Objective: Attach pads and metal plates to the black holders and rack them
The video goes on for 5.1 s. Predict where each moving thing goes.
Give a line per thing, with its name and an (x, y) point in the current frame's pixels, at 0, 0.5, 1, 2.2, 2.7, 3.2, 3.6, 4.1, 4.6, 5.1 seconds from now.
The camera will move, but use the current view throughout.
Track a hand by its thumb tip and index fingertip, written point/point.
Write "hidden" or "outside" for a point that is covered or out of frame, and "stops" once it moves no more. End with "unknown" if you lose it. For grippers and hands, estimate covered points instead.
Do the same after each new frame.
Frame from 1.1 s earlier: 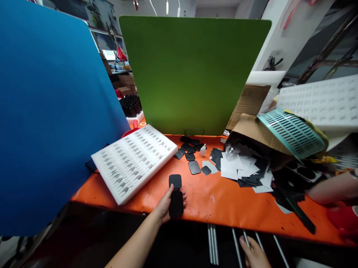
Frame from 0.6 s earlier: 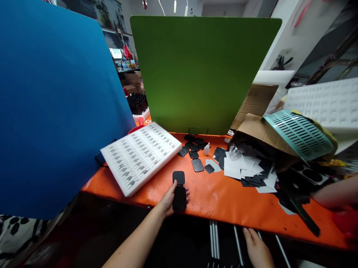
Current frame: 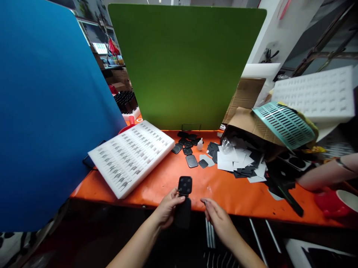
thin metal hand tool: (205, 205) (193, 194) (193, 199) (192, 198) (191, 197) (190, 196) (192, 196) (194, 202) (192, 201) (190, 198)
left hand: (184, 197)/(185, 188) (191, 209)/(191, 191) (185, 217)/(191, 196) (183, 210)/(188, 191) (184, 205)/(187, 191) (185, 206)/(189, 196) (192, 209)/(189, 194) (189, 212)/(189, 192) (188, 211)/(190, 193) (187, 208)/(190, 198)
right hand: (208, 203)/(201, 202) (194, 193)/(191, 195) (188, 200)/(188, 203) (187, 201)/(189, 202) (185, 200)/(189, 201) (185, 200)/(189, 200) (192, 194)/(189, 202) (190, 206)/(193, 204) (188, 205)/(192, 204) (184, 203)/(191, 202)

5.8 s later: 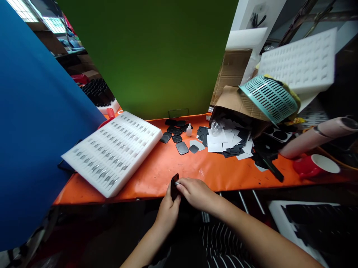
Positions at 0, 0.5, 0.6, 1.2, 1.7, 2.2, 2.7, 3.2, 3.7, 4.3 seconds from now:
black hinged holder: (175, 188) (176, 184) (177, 183) (177, 179) (178, 190) (178, 193) (183, 190) (181, 191) (185, 196) (180, 191)
thin metal hand tool: (178, 184) (180, 187) (180, 187) (185, 189) (189, 192) (185, 189) (188, 188) (191, 187) (191, 190) (191, 193)
left hand: (179, 193)/(175, 177) (178, 196)/(176, 179) (178, 195)/(177, 178) (181, 192)/(183, 183) (185, 198)/(185, 186) (185, 202)/(185, 186) (182, 205)/(181, 182) (185, 195)/(187, 189) (181, 201)/(188, 189) (183, 191)/(185, 187)
right hand: (179, 185)/(178, 190) (175, 193)/(180, 190) (175, 192)/(180, 190) (175, 189)/(179, 193) (186, 198)/(189, 198) (183, 193)/(184, 197) (181, 204)/(185, 198) (192, 186)/(188, 192) (188, 190)/(192, 201) (191, 184)/(187, 194)

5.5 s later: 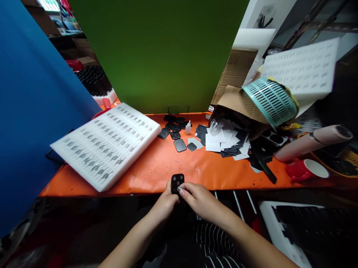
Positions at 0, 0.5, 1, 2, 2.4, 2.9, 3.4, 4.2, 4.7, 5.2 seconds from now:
black hinged holder: (177, 185) (181, 183) (177, 185) (178, 197) (170, 196) (161, 173) (166, 177) (166, 174) stops
black hinged holder: (178, 141) (178, 141) (178, 141) (178, 141) (178, 141) (178, 141) (178, 141) (179, 146) (178, 161) (183, 171)
thin metal hand tool: (181, 190) (182, 192) (192, 192) (194, 210) (190, 207) (200, 190) (190, 165) (187, 170) (196, 162) (196, 160)
left hand: (180, 199)/(183, 183) (181, 200)/(182, 176) (184, 192)/(187, 184) (179, 197)/(185, 190) (175, 192)/(178, 186) (165, 164)/(158, 153) (171, 161)/(170, 153) (181, 149)/(172, 139) (177, 166)/(177, 161) (183, 177)/(182, 172)
right hand: (182, 191)/(180, 195) (180, 194)/(180, 197) (190, 177)/(183, 187) (188, 189)/(184, 195) (186, 185)/(185, 191) (196, 177)/(192, 183) (189, 165)/(186, 164) (186, 170)/(184, 170) (193, 160)/(192, 160) (193, 157)/(195, 164)

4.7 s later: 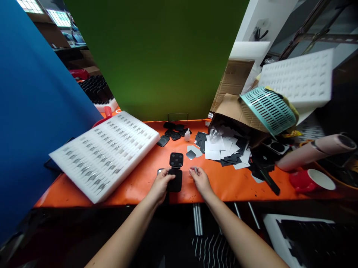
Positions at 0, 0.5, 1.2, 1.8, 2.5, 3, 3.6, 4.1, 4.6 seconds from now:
black hinged holder: (176, 171) (181, 183) (186, 185) (180, 191) (174, 199) (181, 202) (183, 210) (184, 216) (166, 204)
thin metal hand tool: (195, 171) (195, 170) hidden hidden hidden hidden hidden hidden (186, 208)
left hand: (175, 176)/(176, 170) (180, 188)/(180, 182) (183, 196)/(185, 177) (183, 208)/(182, 185) (182, 203)/(186, 195) (178, 212)/(184, 195) (180, 219)/(187, 202) (181, 225)/(189, 206) (172, 203)/(171, 188)
right hand: (192, 170)/(191, 169) (192, 167)/(194, 174) (187, 184)/(185, 186) (183, 193)/(180, 198) (182, 190)/(178, 198) (182, 201)/(181, 207) (186, 206)/(183, 216) (184, 209)/(185, 218) (181, 195)/(177, 204)

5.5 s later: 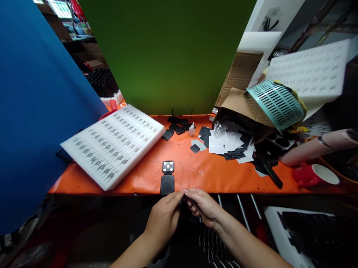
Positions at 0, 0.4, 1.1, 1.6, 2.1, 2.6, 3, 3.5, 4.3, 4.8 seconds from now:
black hinged holder: (182, 198) (173, 189) (167, 201) (147, 175) (152, 172) (157, 172) stops
black hinged holder: (169, 132) (169, 132) (169, 132) (169, 132) (169, 132) (171, 129) (172, 144) (179, 180) (184, 186) (185, 177)
thin metal hand tool: (194, 206) (188, 201) (185, 211) (185, 190) (194, 183) (201, 166) (201, 164) hidden hidden hidden
left hand: (177, 207)/(188, 192) (174, 188)/(176, 182) (166, 207)/(178, 197) (153, 174)/(151, 164) (157, 164)/(157, 156) (176, 134)/(171, 128) (176, 145)/(174, 144) (178, 198)/(180, 174) (186, 200)/(186, 179) (185, 193)/(187, 174)
right hand: (186, 190)/(186, 201) (185, 190)/(181, 199) (175, 191)/(175, 199) (181, 174)/(180, 182) (194, 168)/(189, 177) (198, 163)/(196, 168) (202, 163)/(198, 163) (186, 178)/(182, 180) (187, 180)/(186, 187) (186, 184)/(187, 188)

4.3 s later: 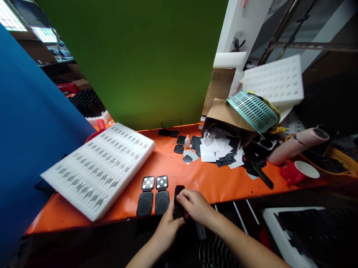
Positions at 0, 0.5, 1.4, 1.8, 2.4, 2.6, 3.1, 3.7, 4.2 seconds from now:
black hinged holder: (178, 203) (179, 192) (179, 197) (180, 200) (178, 202) (181, 205) (172, 195) (184, 205) (179, 187)
thin metal hand tool: hidden hidden hidden hidden hidden (193, 210) (189, 203) (196, 209) (205, 191)
left hand: (181, 218)/(180, 194) (180, 211)/(181, 189) (176, 208)/(181, 191) (179, 212)/(185, 198) (178, 205)/(183, 194) (177, 213)/(187, 198) (175, 193)/(174, 188) (185, 215)/(192, 203) (179, 175)/(179, 167)
right hand: (180, 196)/(180, 204) (179, 201)/(181, 204) (183, 197)/(181, 203) (179, 199)/(182, 208) (182, 197)/(185, 207) (186, 196)/(187, 208) (186, 193)/(182, 202) (190, 196)/(189, 203) (202, 181)/(202, 187)

